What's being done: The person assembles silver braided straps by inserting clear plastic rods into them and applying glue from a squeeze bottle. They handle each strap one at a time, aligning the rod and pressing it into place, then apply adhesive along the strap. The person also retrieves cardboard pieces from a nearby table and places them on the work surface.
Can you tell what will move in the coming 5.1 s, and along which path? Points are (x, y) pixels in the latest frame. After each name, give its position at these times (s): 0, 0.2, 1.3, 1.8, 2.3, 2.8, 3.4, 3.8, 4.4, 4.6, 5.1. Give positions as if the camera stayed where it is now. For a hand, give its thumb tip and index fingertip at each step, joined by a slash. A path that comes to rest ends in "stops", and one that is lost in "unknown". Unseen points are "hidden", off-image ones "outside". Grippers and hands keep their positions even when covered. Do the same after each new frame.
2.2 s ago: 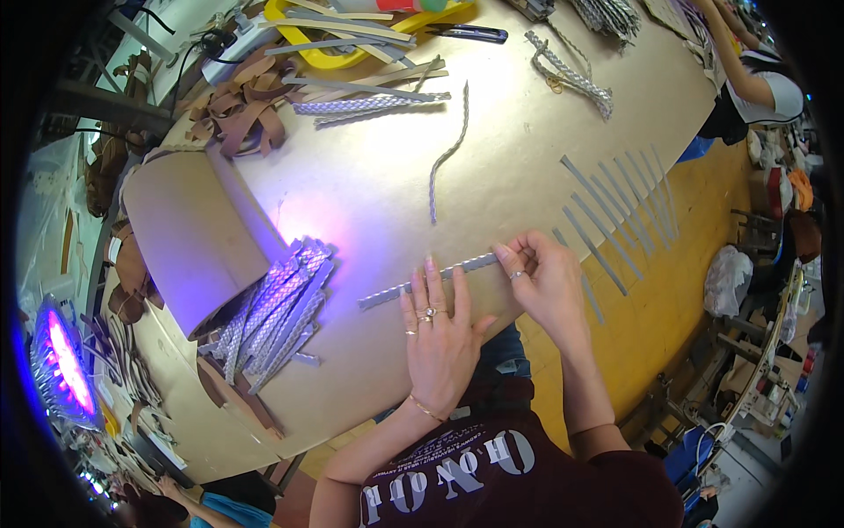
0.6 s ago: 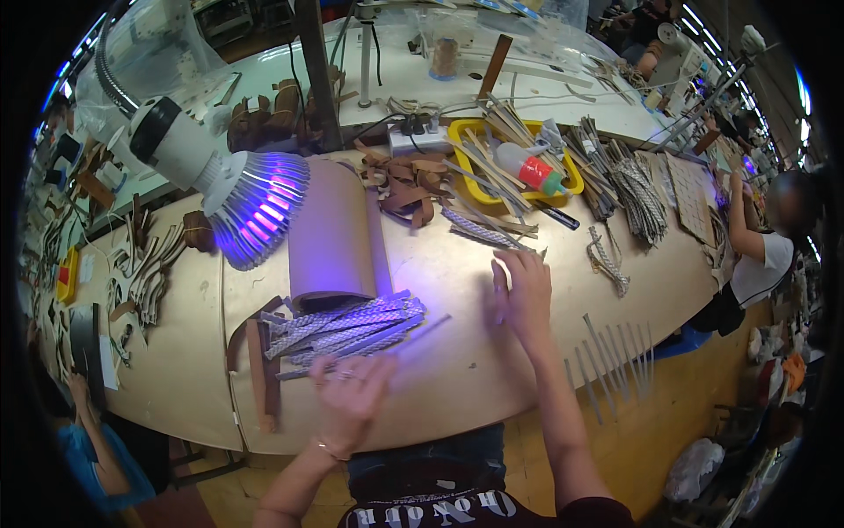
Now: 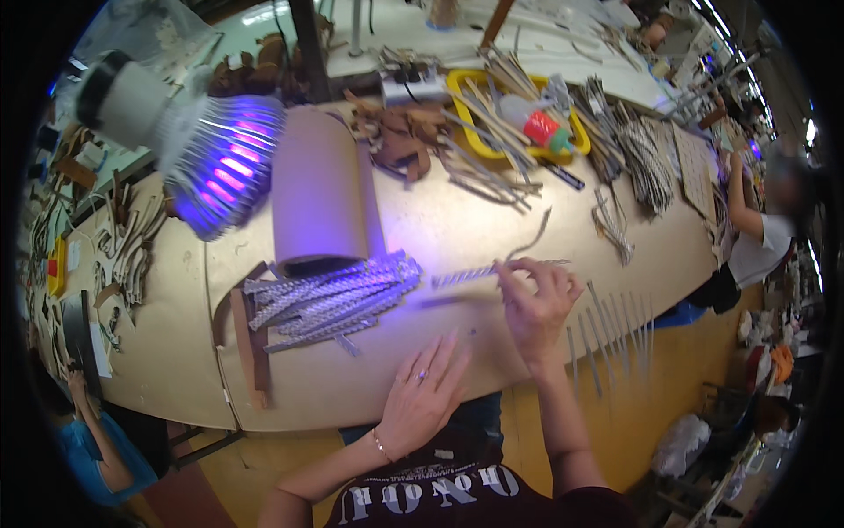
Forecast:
silver braided strap: (496, 271) (482, 308) (482, 308) (482, 308) (482, 308) (484, 313) (483, 313) (483, 314) (477, 315) stops
thin gray plastic strip: (575, 363) (575, 363) (573, 360) (519, 382) (495, 368) (485, 312) (485, 311) (486, 311) (482, 315) stops
left hand: (458, 391)/(461, 355) (469, 384)/(463, 332) (456, 378)/(449, 334) (487, 402)/(490, 381) (459, 375)/(468, 366) (427, 346)/(423, 322) stops
right hand: (504, 286)/(496, 266) (485, 353)/(483, 323) (581, 355)/(584, 363) (530, 385)/(535, 390) (479, 364)/(498, 337) (455, 317)/(460, 318) (452, 315)/(458, 319) (450, 317)/(456, 318) (464, 318)/(474, 321) stops

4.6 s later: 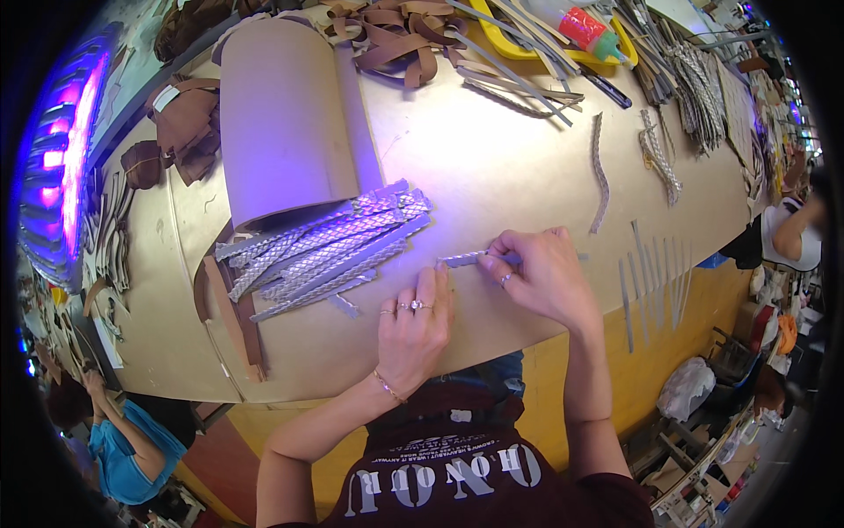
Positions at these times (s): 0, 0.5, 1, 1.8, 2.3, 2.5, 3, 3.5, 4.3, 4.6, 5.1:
left hand: (441, 293)/(434, 266) (443, 298)/(437, 265) (487, 305)/(462, 254) (498, 299)/(492, 251) (497, 300)/(491, 253) (496, 300)/(491, 255) (500, 296)/(503, 250) (496, 300)/(510, 251) (509, 289)/(537, 252) stops
right hand: (488, 258)/(496, 263) (485, 254)/(494, 261) (508, 250)/(518, 255) (515, 256)/(526, 261) (533, 260)/(538, 264) (531, 260)/(537, 265) (538, 259)/(551, 265) (562, 258)/(569, 266) (568, 253)/(571, 259) (569, 249)/(570, 263) (589, 262)/(596, 252)

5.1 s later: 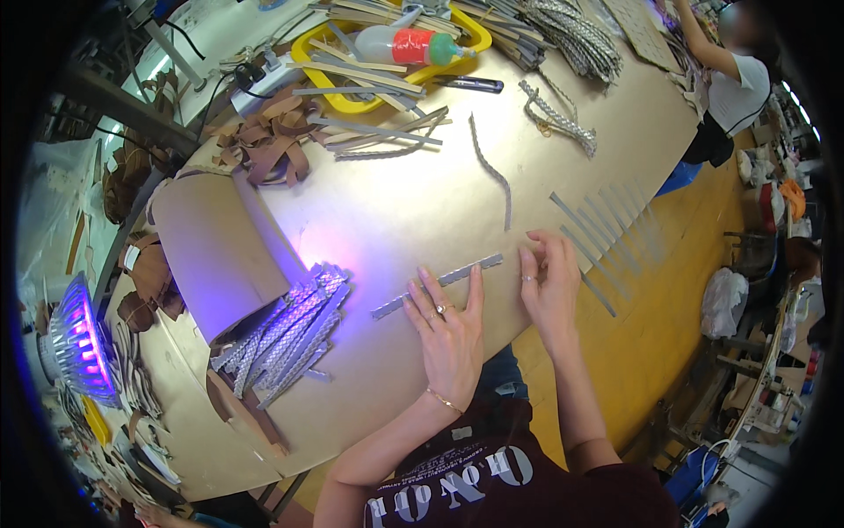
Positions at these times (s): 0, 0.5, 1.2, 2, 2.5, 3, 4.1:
silver braided strap: (437, 282) (444, 274) (295, 355) hidden hidden hidden hidden
silver braided strap: (382, 154) (382, 154) (382, 154) (412, 205) (350, 335) (361, 326) (343, 356)
thin gray plastic strip: (439, 282) (444, 276) (295, 356) hidden hidden hidden hidden
left hand: (460, 309)/(472, 265) (470, 305)/(458, 264) (311, 366)/(292, 354) (419, 364)/(405, 339) (300, 328)/(316, 295) (361, 335)/(341, 288) (312, 342)/(304, 327)
right hand: (525, 255)/(527, 243) (525, 262)/(518, 242) (507, 263)/(509, 250) (424, 220)/(424, 227) (399, 346)/(408, 358) (394, 342)/(413, 372) (396, 417)/(398, 412)

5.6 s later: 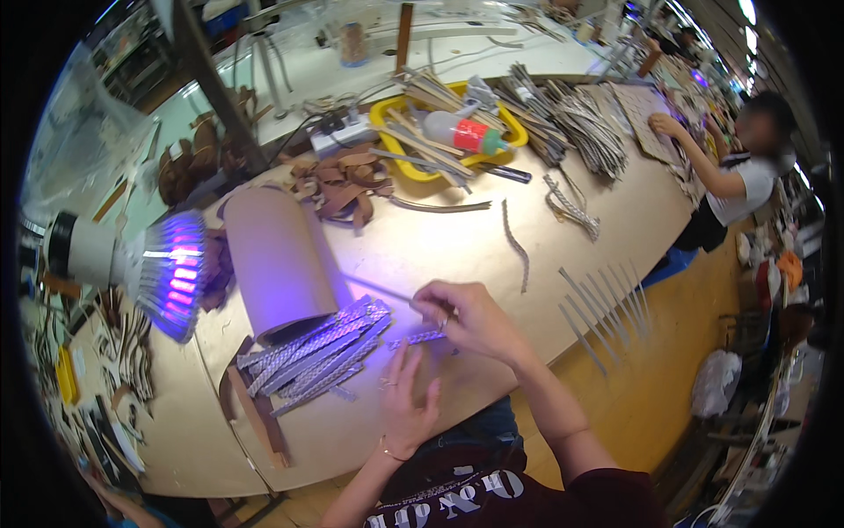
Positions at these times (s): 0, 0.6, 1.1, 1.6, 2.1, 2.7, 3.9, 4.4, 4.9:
silver braided strap: (425, 338) (441, 333) (444, 335) (449, 338) (449, 338) (456, 337) (451, 343) stops
thin gray plastic strip: (583, 339) (583, 339) (574, 331) (474, 388) (447, 372) (431, 343) (435, 339) (436, 335) (443, 335)
flat tan strip: (389, 293) (449, 239) stops
left hand: (438, 381)/(420, 350) (448, 384)/(426, 339) (459, 383)/(442, 340) (437, 386)/(440, 365) (434, 376)/(440, 370) (422, 379)/(402, 353) (425, 384)/(408, 352) (420, 381)/(401, 350) (444, 385)/(421, 346)
right hand: (426, 303)/(421, 295) (565, 313)/(573, 318) (572, 331)/(581, 342) (496, 401)/(502, 398) (473, 373)/(483, 342) (420, 344)/(431, 344) (434, 347)/(446, 348) (445, 340)/(455, 342) (444, 339)/(456, 346)

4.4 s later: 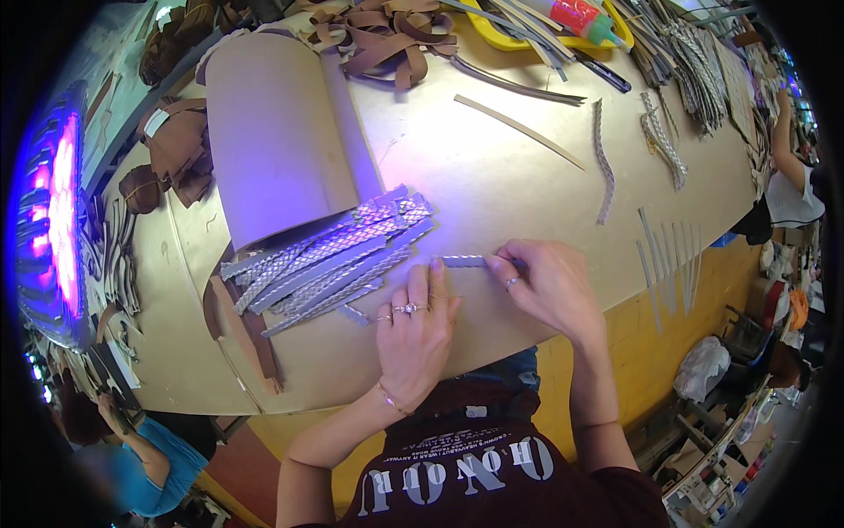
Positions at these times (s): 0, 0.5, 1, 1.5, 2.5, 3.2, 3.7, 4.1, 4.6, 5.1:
left hand: (449, 301)/(433, 262) (476, 312)/(460, 261) (490, 312)/(465, 259) (487, 313)/(479, 260) (493, 309)/(502, 262) (526, 321)/(521, 265) (531, 322)/(521, 267) (537, 315)/(532, 267) (481, 298)/(487, 259) (460, 292)/(474, 267)
right hand: (494, 260)/(504, 264) (491, 258)/(502, 268) (524, 270)/(535, 276) (524, 269)/(532, 276) (548, 270)/(551, 278) (558, 274)/(564, 282) (569, 271)/(573, 281) (562, 278)/(569, 278) (552, 293)/(560, 267) (596, 240)/(622, 222)

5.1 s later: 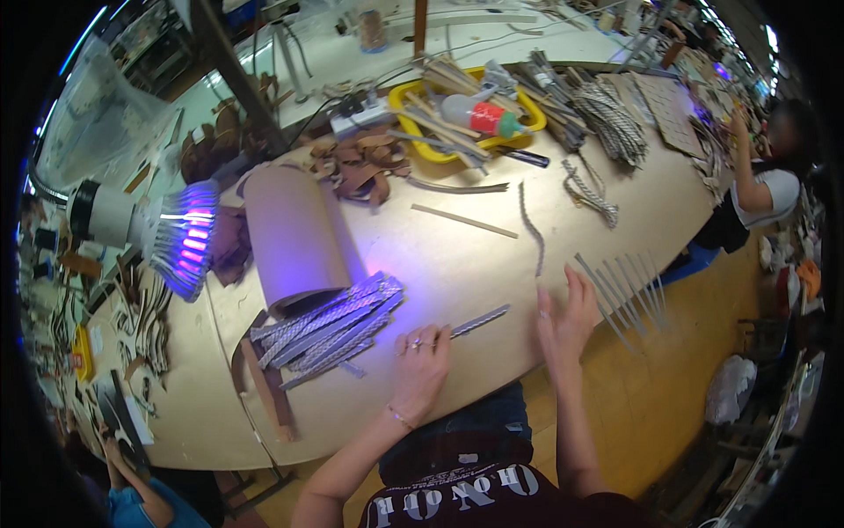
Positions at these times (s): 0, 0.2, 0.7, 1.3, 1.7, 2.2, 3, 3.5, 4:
silver braided strap: (455, 331) (421, 348) hidden hidden hidden hidden hidden hidden hidden
silver braided strap: (533, 230) (531, 231) (451, 304) (476, 330) (491, 331) (492, 336) (487, 349) (486, 350) (485, 342)
thin gray plastic strip: (456, 333) (423, 348) hidden hidden hidden hidden hidden hidden hidden
thin gray plastic strip: (605, 314) (605, 314) (605, 314) (605, 314) (605, 314) (605, 314) (596, 302) (598, 303) (502, 363)
left hand: (437, 352)/(445, 331) (387, 354)/(390, 338) (431, 331)/(424, 294) (438, 324)/(429, 309) (490, 372)/(487, 336) (482, 369)/(479, 326) (514, 393)/(506, 351) (513, 391)/(507, 349) (476, 379)/(464, 352)
right hand: (543, 291)/(564, 271) (536, 252)/(550, 247) (497, 339)/(497, 342) (525, 349)/(530, 351) (529, 344)/(536, 346) (541, 334)/(537, 326) (598, 308)/(607, 305) (596, 306)/(603, 316) (516, 368)/(528, 371)

